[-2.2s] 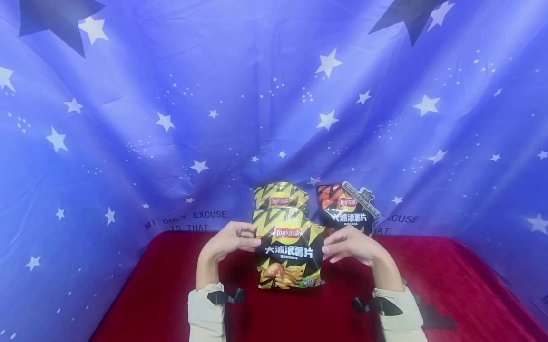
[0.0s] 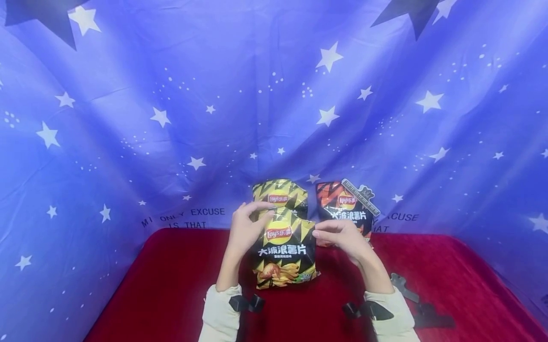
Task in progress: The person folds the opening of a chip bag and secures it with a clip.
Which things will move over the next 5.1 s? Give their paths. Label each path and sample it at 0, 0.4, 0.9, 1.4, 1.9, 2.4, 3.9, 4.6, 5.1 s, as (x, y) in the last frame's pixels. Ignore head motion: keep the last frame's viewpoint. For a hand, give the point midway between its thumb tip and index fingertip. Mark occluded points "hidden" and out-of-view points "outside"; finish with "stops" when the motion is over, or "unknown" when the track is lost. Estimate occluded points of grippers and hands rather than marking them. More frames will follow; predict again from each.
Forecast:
left hand: (280, 209) (281, 209) (282, 211) (281, 213) (283, 216) (288, 218) stops

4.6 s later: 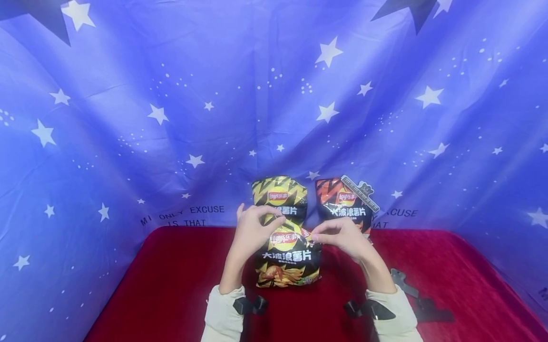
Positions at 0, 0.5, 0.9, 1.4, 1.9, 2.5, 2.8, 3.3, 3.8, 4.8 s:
black bag clip: (406, 285) (406, 285) (406, 285) (406, 285) (406, 285) (406, 285) (406, 285) (406, 285) (406, 285) (394, 286)
right hand: (319, 237) (320, 238) (320, 238) (320, 239) (320, 240) (320, 239) (323, 231) (352, 230) (384, 258) (405, 278)

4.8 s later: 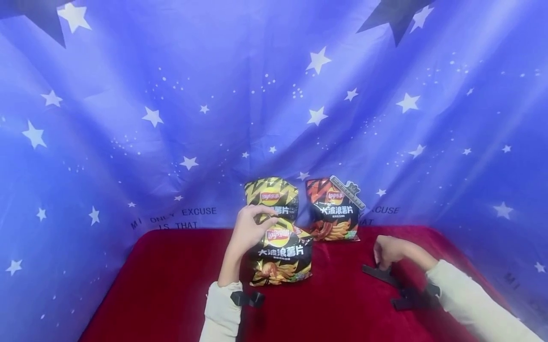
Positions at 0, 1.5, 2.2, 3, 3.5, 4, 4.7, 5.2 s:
black bag clip: (381, 274) (372, 264) (330, 219) (330, 217) (329, 220) (326, 220) (309, 225) (308, 228)
right hand: (390, 270) (379, 259) (347, 216) (348, 208) (345, 210) (339, 213) (324, 218) (318, 220)

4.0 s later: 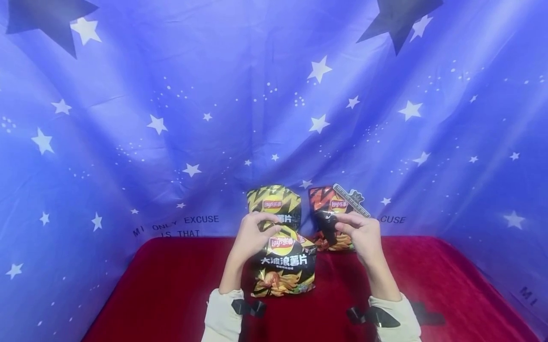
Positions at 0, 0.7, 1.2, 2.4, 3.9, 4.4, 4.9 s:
black bag clip: (327, 224) (311, 232) (308, 233) (302, 236) stops
right hand: (343, 220) (327, 225) (321, 227) (316, 231) stops

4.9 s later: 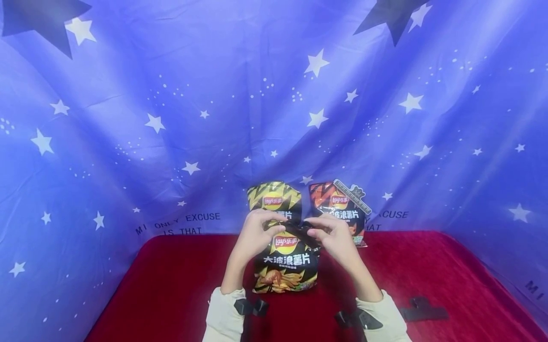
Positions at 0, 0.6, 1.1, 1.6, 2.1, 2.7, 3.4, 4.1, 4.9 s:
yellow and black Lay's chip bag: (286, 259) (286, 256) (285, 255) (285, 254) (286, 255) (317, 242) (350, 237) stops
black bag clip: (301, 232) (299, 230) (300, 229) (299, 229) (300, 229) (333, 215) (361, 205) (363, 211) (361, 211)
left hand: (293, 224) (291, 220) (268, 227) (269, 236) (270, 237) (292, 226) (326, 219) (333, 219) (330, 222)
right hand: (313, 227) (320, 241) (319, 240) (319, 239) (320, 240) (354, 222) (382, 216) (381, 220) (379, 219)

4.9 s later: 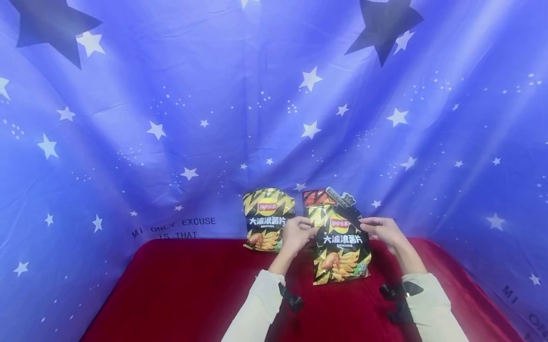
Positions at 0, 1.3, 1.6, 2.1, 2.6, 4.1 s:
left hand: (322, 227) (314, 223) (292, 205) (250, 201) (253, 213) (259, 204)
right hand: (368, 224) (372, 220) (370, 201) (318, 203) (306, 214) (309, 206)

